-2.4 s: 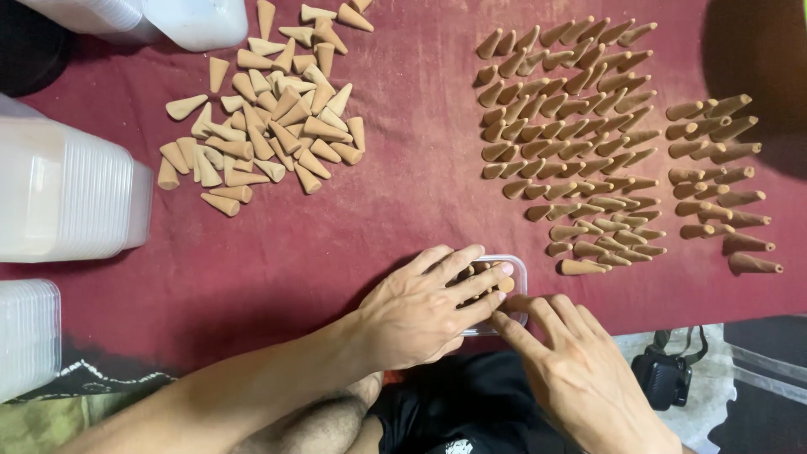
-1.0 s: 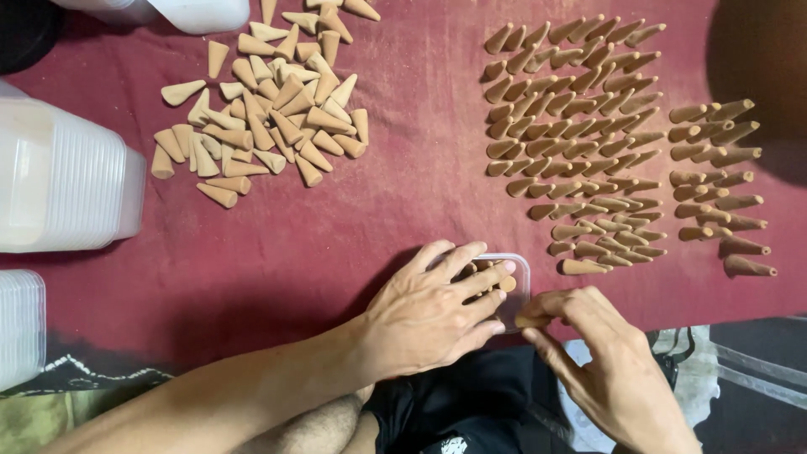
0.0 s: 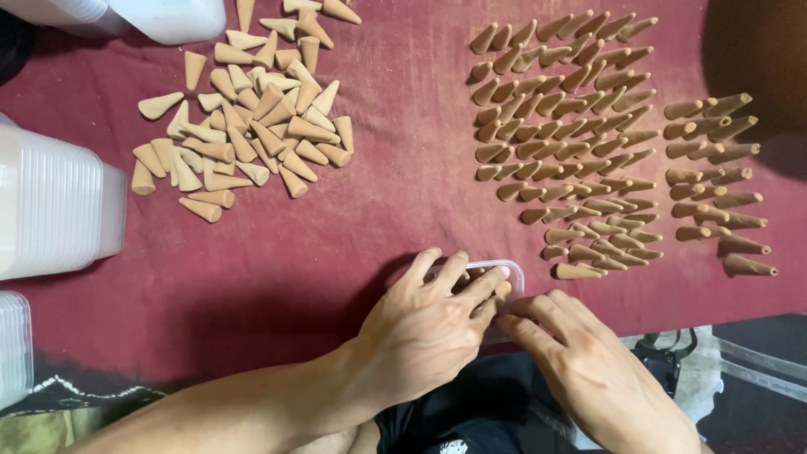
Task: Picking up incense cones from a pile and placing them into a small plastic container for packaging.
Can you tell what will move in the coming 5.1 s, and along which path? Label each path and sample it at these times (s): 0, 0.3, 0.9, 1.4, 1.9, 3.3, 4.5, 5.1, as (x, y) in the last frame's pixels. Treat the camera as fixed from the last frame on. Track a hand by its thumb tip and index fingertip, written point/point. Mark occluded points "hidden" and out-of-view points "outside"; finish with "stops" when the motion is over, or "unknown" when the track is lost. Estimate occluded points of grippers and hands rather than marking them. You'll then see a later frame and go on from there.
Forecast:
tan incense cone: (506, 310) (502, 305) (501, 310) (539, 319) (545, 327) hidden (529, 297) (517, 290)
left hand: (485, 319)/(493, 297) (488, 327)/(494, 300) (485, 325)/(504, 277) (503, 302)/(499, 298) (523, 298)/(510, 304) (522, 298)/(514, 292) (514, 295)/(510, 296) (505, 319)/(504, 303)
right hand: (519, 351)/(493, 320) (519, 336)/(490, 315) (519, 334)/(495, 306) (555, 330)/(557, 314) (550, 343)/(552, 321) (530, 340)/(519, 325) (529, 320)/(525, 301) (507, 304)/(512, 287)

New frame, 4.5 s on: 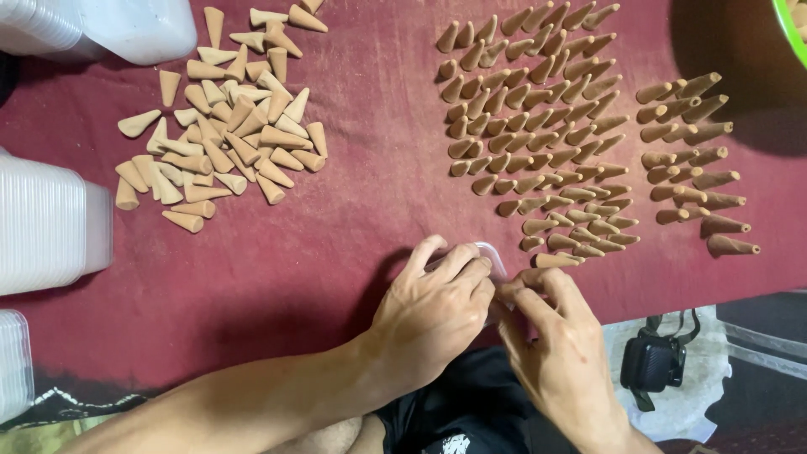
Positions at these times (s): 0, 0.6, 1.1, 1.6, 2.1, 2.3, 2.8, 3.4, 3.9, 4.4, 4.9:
tan incense cone: (501, 289) (491, 282) (484, 279) (484, 274) (485, 275) (485, 275) (486, 276) hidden hidden hidden hidden
left hand: (484, 287)/(482, 288) (476, 311)/(476, 296) (471, 303)/(469, 294) (478, 326)/(471, 294) (471, 364)/(473, 286) (470, 361)/(459, 304) (463, 343)/(456, 307) (464, 362)/(453, 311) (445, 327)/(434, 333) (445, 329)/(438, 322) (445, 326)/(441, 320)
right hand: (502, 311)/(497, 293) (481, 297)/(486, 280) (485, 292)/(501, 270) (480, 283)/(491, 269) (485, 310)/(495, 291) (479, 308)/(488, 283) (476, 310)/(478, 282) (471, 305)/(480, 289) (466, 300)/(467, 270) (480, 302)/(469, 274) (485, 323)/(457, 297)

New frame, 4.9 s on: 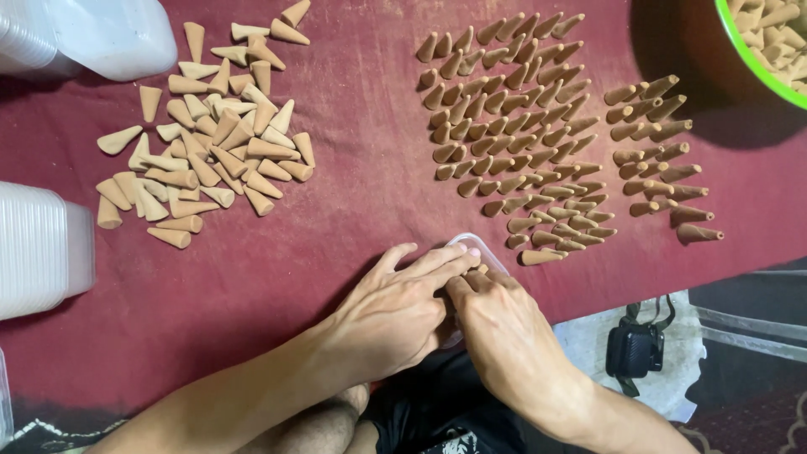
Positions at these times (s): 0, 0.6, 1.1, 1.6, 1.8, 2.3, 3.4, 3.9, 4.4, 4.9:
left hand: (445, 325)/(439, 319) (437, 333)/(437, 320) (442, 333)/(465, 296) (461, 331)/(473, 292) (461, 325)/(471, 297) (455, 329)/(455, 303) (449, 302)/(433, 310) (468, 311)/(452, 308) (494, 312)/(505, 267) (485, 307)/(489, 260)
right hand: (482, 319)/(454, 296) (473, 309)/(462, 260) (482, 330)/(458, 293) (534, 280)/(550, 263) (561, 271)/(574, 249) (554, 267)/(553, 250) (561, 270)/(539, 250) (512, 302)/(520, 275) (496, 307)/(508, 271) (500, 304)/(496, 272)

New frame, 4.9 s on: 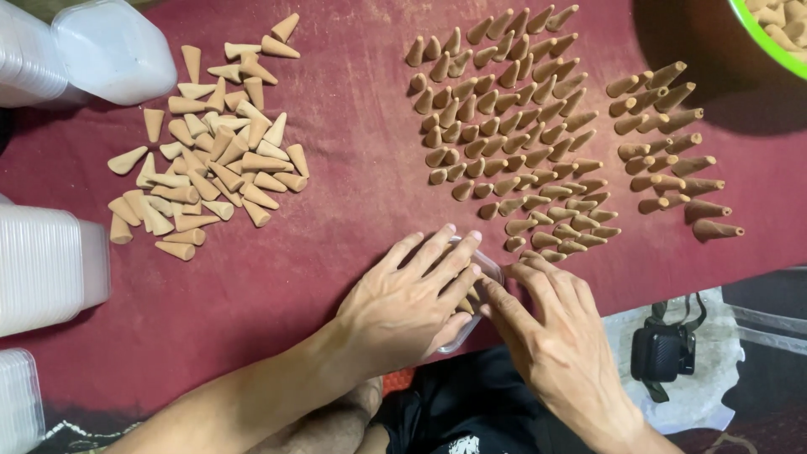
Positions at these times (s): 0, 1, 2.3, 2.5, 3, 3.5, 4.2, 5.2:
left hand: (473, 313)/(477, 265) (465, 321)/(472, 267) (457, 301)/(470, 275) (456, 297)/(467, 266) (467, 303)/(470, 266) (459, 289)/(471, 264) (485, 275)/(505, 259) (643, 221)/(655, 207)
right hand: (488, 310)/(483, 278) (487, 305)/(488, 276) (470, 317)/(473, 289) (468, 318)/(468, 287) (471, 326)/(473, 290) (473, 327)/(476, 289) (515, 327)/(525, 293) (676, 222)/(695, 207)

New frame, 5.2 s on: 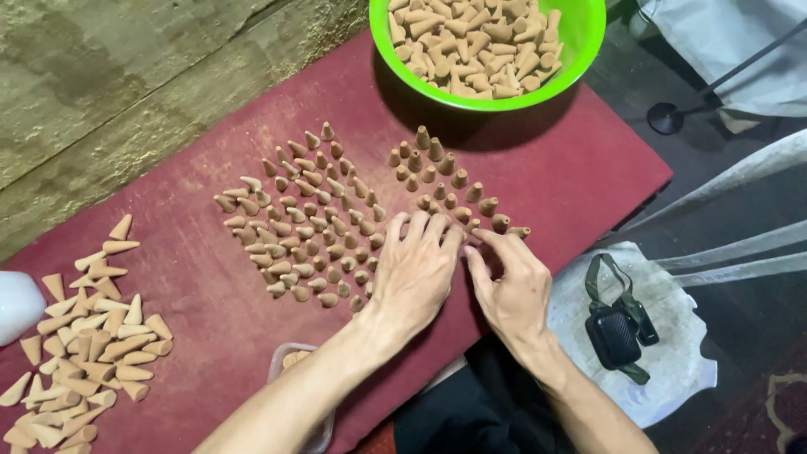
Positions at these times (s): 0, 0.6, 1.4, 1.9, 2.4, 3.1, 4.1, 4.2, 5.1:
small clear plastic container: (303, 397) (303, 397) (303, 397) (315, 384) (315, 384) (309, 391) (309, 390) (307, 392) (308, 396)
brown incense cone: (464, 240) (394, 307) (270, 426) (278, 431) (281, 425) hidden hidden hidden hidden
left hand: (449, 254)/(454, 238) (460, 264)/(453, 262) (273, 445)/(277, 431) outside/(283, 443) outside/(284, 424) (271, 453)/(287, 436) (301, 451)/(290, 429) (299, 451)/(286, 431) (432, 297)/(429, 274)
right hand: (466, 247)/(471, 230) (461, 260)/(460, 248) outside/(280, 436) outside/(282, 439) (286, 451)/(279, 433) outside/(304, 437) (317, 453)/(296, 417) outside/(298, 417) (457, 259)/(464, 245)

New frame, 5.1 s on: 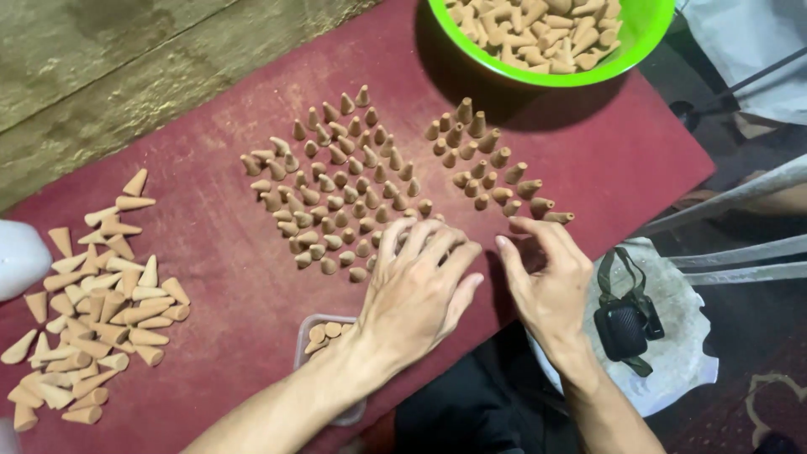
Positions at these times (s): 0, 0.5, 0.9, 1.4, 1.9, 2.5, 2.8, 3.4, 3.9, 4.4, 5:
small clear plastic container: (332, 368) (332, 368) (332, 368) (332, 368) (332, 368) (327, 368) (325, 368) (328, 370) (330, 370) (316, 376) (331, 378)
brown incense cone: (482, 201) (488, 201) (484, 222) (376, 351) (288, 411) (294, 404) (296, 402) (305, 393) (310, 390) hidden hidden
left hand: (478, 275)/(477, 250) (482, 210)/(477, 205) (488, 235)/(479, 235) (352, 363)/(355, 360) (296, 412)/(303, 396) (290, 415)/(295, 392) (289, 414)/(292, 389) (322, 442)/(306, 398) (323, 430)/(315, 399) (340, 437)/(317, 388) (461, 279)/(457, 262)
right hand: (501, 237)/(509, 224) (488, 209)/(491, 199) (484, 234)/(488, 222) (379, 369)/(388, 351) (293, 440)/(290, 419) (296, 426)/(295, 410) (299, 425)/(295, 402) (320, 415)/(307, 394) (328, 400)/(311, 386) (333, 404)/(328, 386) (496, 248)/(501, 240)

